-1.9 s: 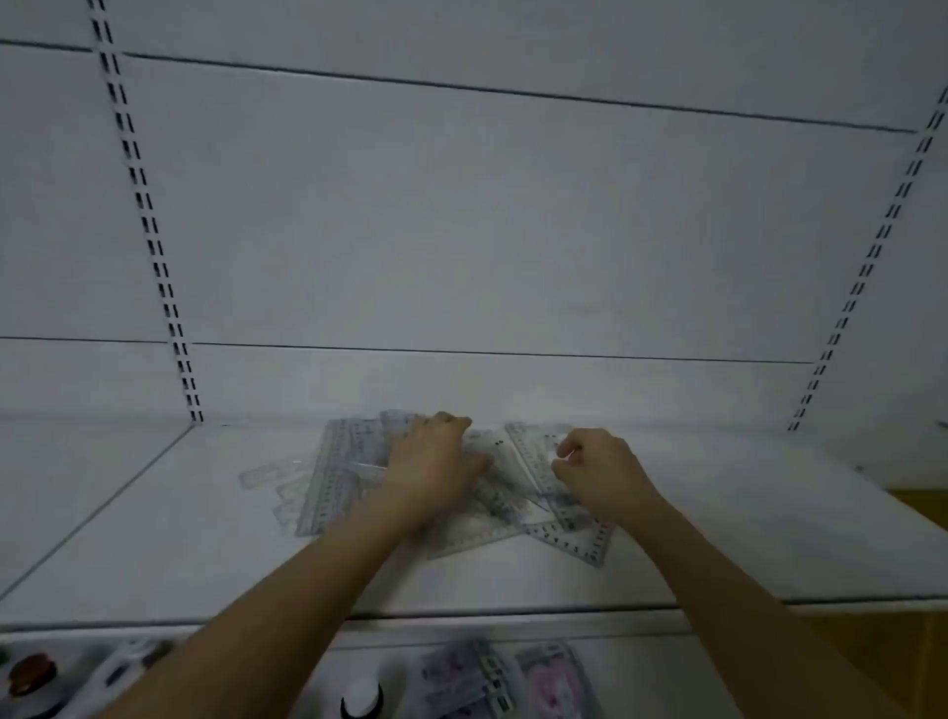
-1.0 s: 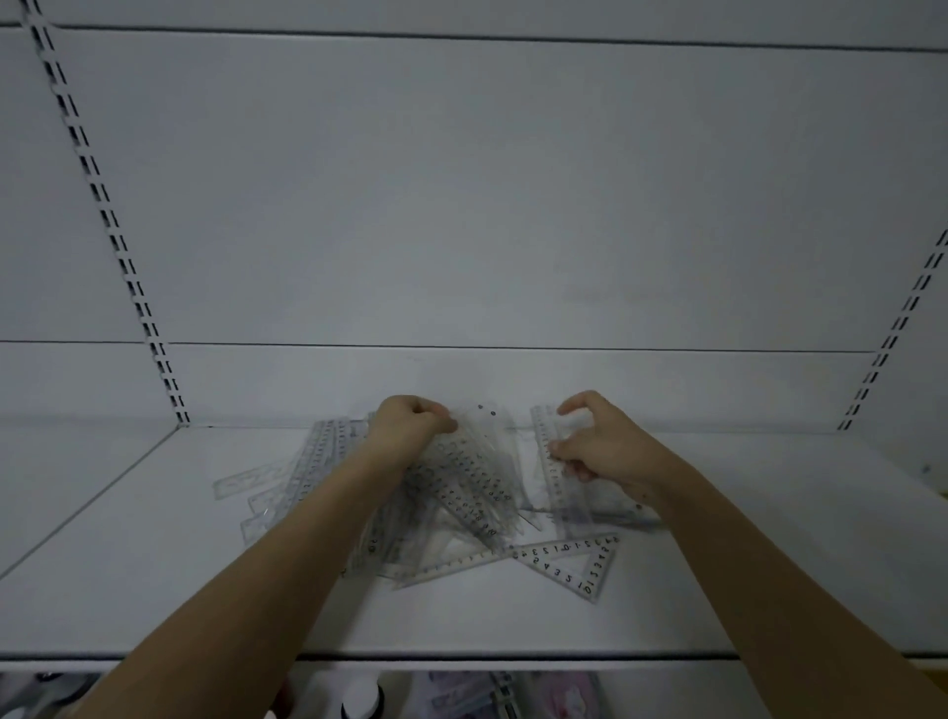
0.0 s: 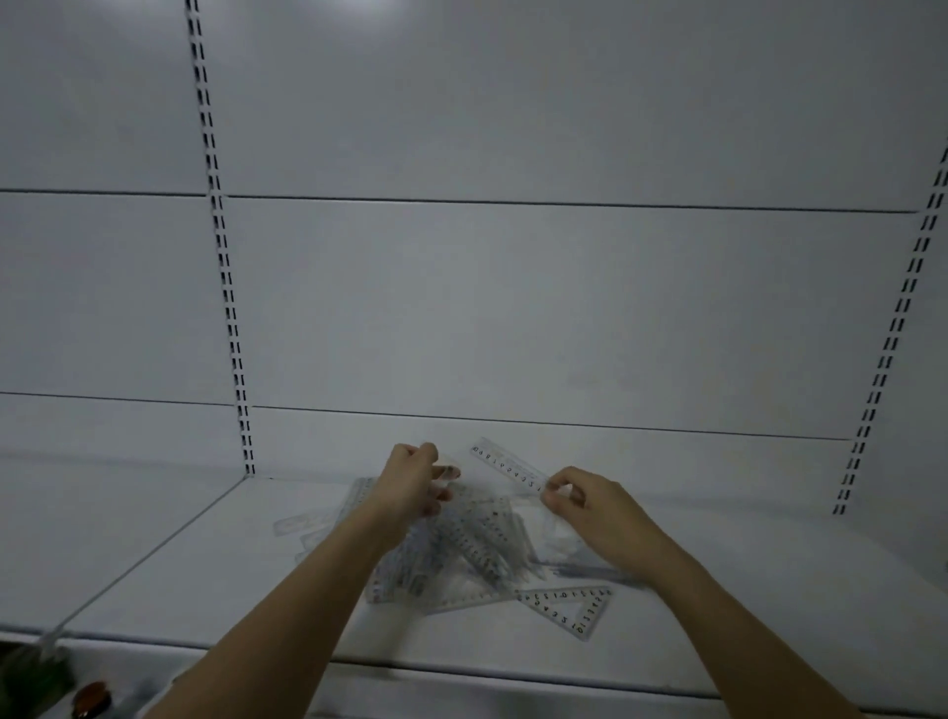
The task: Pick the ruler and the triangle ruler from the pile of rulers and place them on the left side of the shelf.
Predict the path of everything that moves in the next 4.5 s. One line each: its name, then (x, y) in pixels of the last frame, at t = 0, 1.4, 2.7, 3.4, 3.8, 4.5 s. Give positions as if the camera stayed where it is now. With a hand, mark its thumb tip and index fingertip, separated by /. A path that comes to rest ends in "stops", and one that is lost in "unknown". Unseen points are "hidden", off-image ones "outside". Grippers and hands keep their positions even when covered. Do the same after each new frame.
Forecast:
clear straight ruler: (530, 479) (277, 485) outside outside (7, 470) (42, 477)
clear triangle ruler with faint markings: (441, 471) hidden outside outside outside outside
left hand: (428, 452)/(433, 462) (21, 529)/(34, 529) outside outside outside outside
right hand: (543, 493)/(547, 501) (210, 504)/(235, 495) outside outside outside outside

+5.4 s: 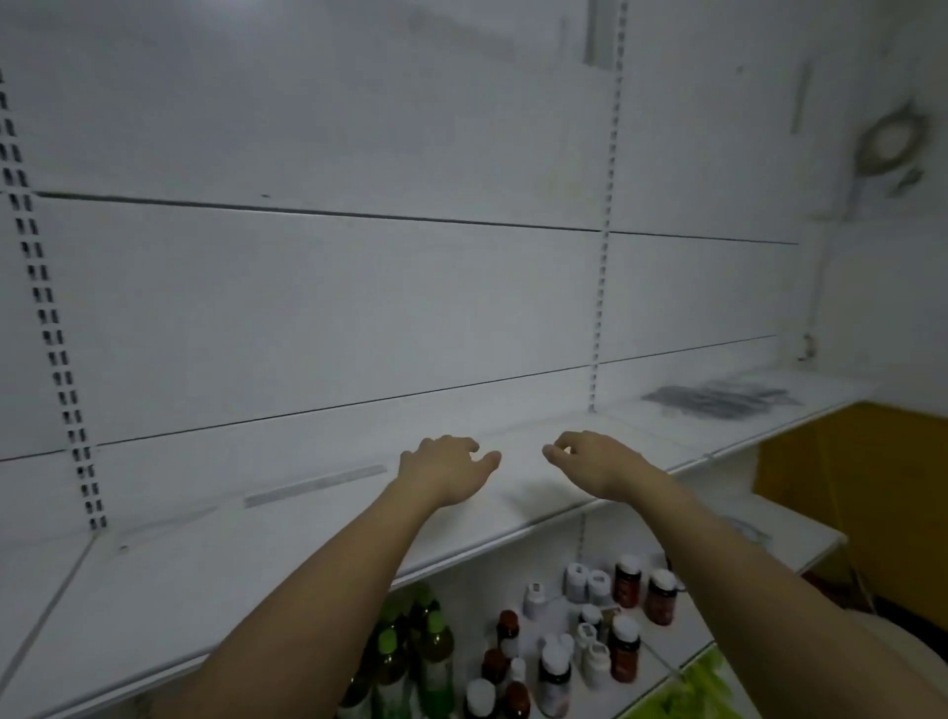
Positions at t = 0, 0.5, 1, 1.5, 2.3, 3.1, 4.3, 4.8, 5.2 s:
clear straight ruler: hidden hidden hidden hidden hidden (644, 407) (657, 384) (666, 392) (642, 420)
clear triangle ruler with faint markings: hidden hidden hidden hidden hidden (720, 383) (732, 356) (732, 363) (713, 377)
left hand: (499, 451)/(476, 443) (840, 442)/(791, 434) (855, 426)/(821, 422) (796, 396)/(771, 397) (718, 388)/(693, 387) (704, 393)/(677, 387) (714, 366)/(703, 365) (732, 383)/(718, 380) (714, 408)/(693, 400)
right hand: (544, 444)/(552, 449) (872, 446)/(867, 464) (882, 435)/(883, 451) (826, 397)/(819, 406) (741, 382)/(728, 377) (721, 387)/(719, 383) (736, 358)/(733, 362) (742, 363)/(720, 361) (725, 378)/(701, 375)

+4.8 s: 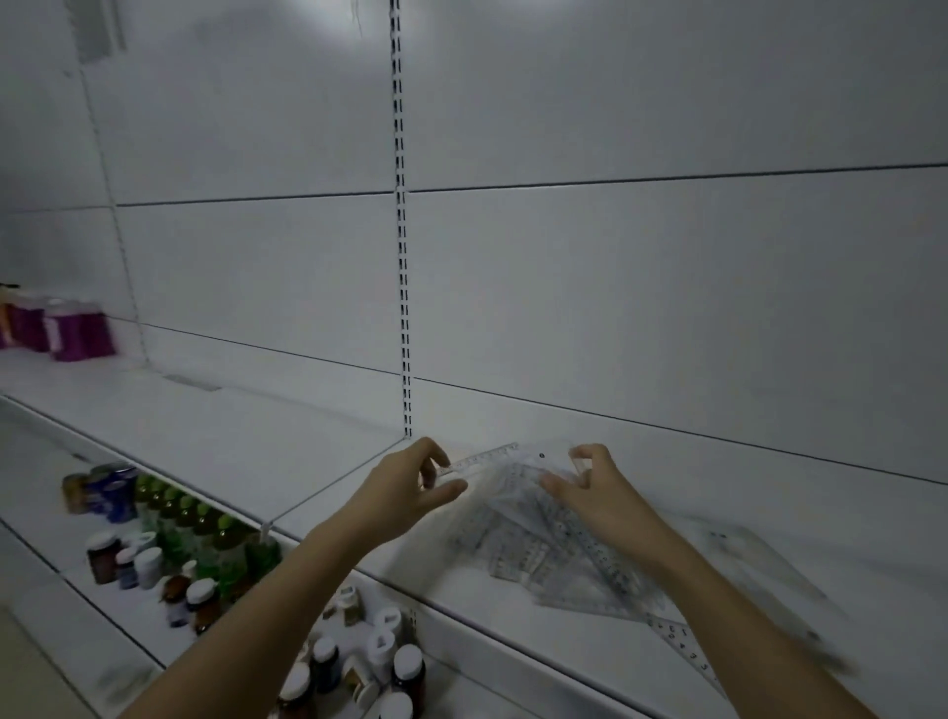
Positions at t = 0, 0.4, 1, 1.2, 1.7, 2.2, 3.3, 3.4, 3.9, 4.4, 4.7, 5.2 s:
clear straight ruler: (477, 460) (329, 458) (190, 419) (174, 404) (169, 385) (208, 386) stops
clear triangle ruler with faint markings: (560, 463) (379, 440) (237, 396) (221, 375) (202, 368) (210, 371) (150, 354) (139, 356) (131, 368) (131, 368) (131, 368) hidden
left hand: (464, 482)/(448, 464) (288, 467)/(293, 444) (145, 422)/(153, 405) (135, 404)/(145, 389) (136, 381)/(144, 371) (183, 376)/(195, 369) (94, 375)/(113, 372) (85, 380)/(106, 377) (86, 381)/(106, 381) (113, 370)/(135, 370) (143, 363)/(167, 366) (191, 411)/(238, 411)
right hand: (542, 466)/(563, 450) (371, 447)/(394, 432) (230, 404)/(258, 390) (215, 381)/(240, 367) (195, 372)/(220, 363) (205, 373)/(227, 371) (144, 356)/(168, 351) (134, 358)/(159, 351) (127, 366)/(150, 360) (145, 353)/(148, 362) (152, 365)/(157, 378) (174, 430)/(214, 446)

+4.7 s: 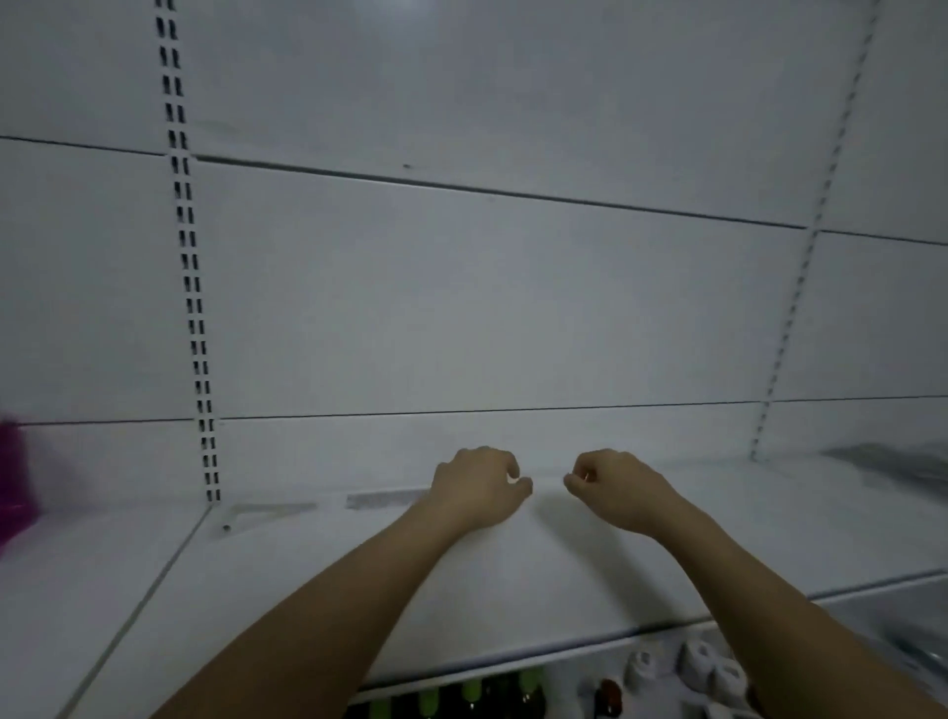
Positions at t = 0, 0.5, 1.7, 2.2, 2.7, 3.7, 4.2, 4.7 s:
clear triangle ruler with faint markings: hidden hidden hidden hidden (946, 462) outside outside outside
left hand: (533, 477)/(518, 473) (903, 488)/(854, 475) outside (946, 476)/(922, 457) outside/(919, 451) outside outside outside
right hand: (568, 474)/(579, 492) outside outside outside outside outside outside outside

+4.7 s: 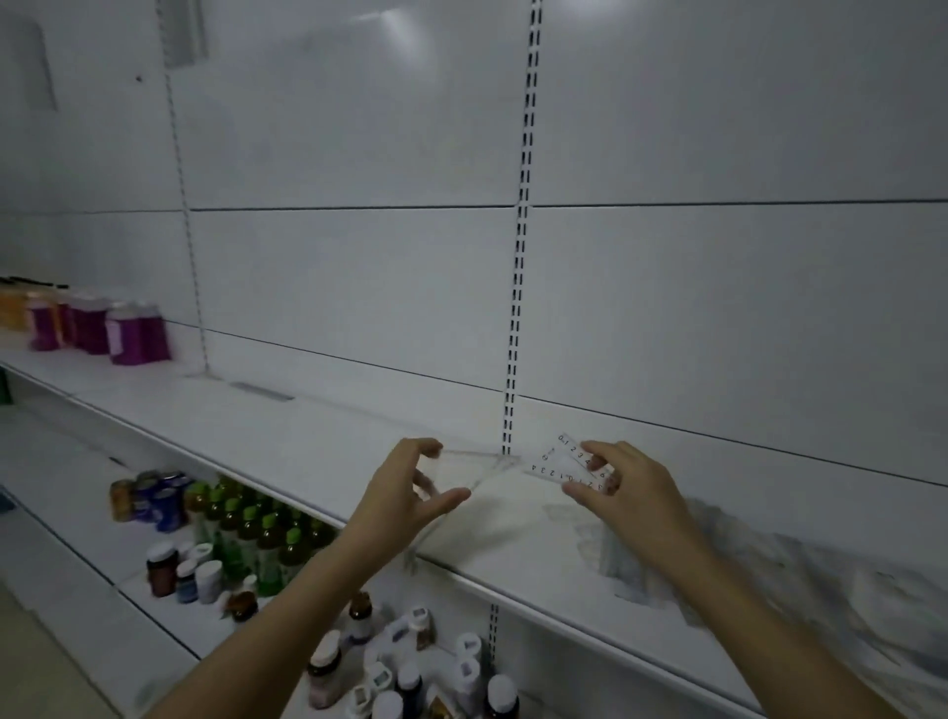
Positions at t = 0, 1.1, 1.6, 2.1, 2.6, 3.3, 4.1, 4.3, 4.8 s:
clear triangle ruler with faint markings: (462, 467) (161, 381) (148, 364) (180, 366) (205, 375) hidden hidden hidden hidden
clear triangle ruler with black numbers: (567, 464) (235, 368) (207, 359) (216, 357) (218, 355) (198, 367) (199, 375) stops
left hand: (467, 491)/(442, 444) (163, 388)/(157, 364) (144, 368)/(143, 352) (172, 367)/(180, 359) (198, 375)/(208, 368) (167, 373)/(184, 368) (160, 366)/(175, 367) (165, 356)/(182, 360) (157, 399)/(186, 405)
right hand: (565, 482)/(580, 441) (228, 374)/(246, 354) (197, 362)/(217, 351) (205, 358)/(228, 354) (209, 356)/(228, 351) (191, 365)/(208, 361) (178, 369)/(191, 372) (176, 366)/(186, 376) (153, 408)/(162, 430)

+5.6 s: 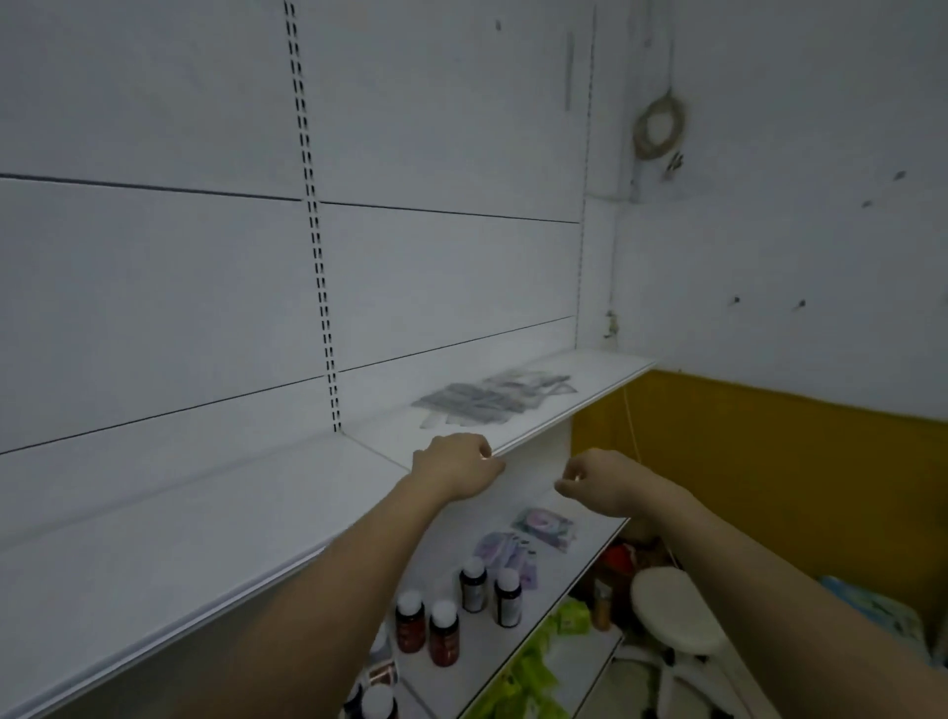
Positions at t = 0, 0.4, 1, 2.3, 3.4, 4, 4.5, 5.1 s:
clear triangle ruler with faint markings: hidden hidden hidden (480, 384) (487, 371) (492, 377) (445, 402) (227, 540)
clear triangle ruler with black numbers: hidden hidden hidden (501, 373) (510, 361) (521, 358) (480, 372) (273, 465)
left hand: (504, 461)/(490, 458) (539, 417)/(525, 411) (500, 402)/(493, 399) (476, 397)/(474, 387) (484, 376)/(479, 367) (502, 385)/(480, 373) (458, 405)/(421, 395) (257, 541)/(173, 546)
right hand: (551, 479)/(566, 483) (576, 413)/(580, 420) (555, 384)/(552, 384) (504, 380)/(494, 371) (510, 355)/(503, 358) (524, 366)/(511, 349) (488, 381)/(472, 363) (293, 479)/(265, 448)

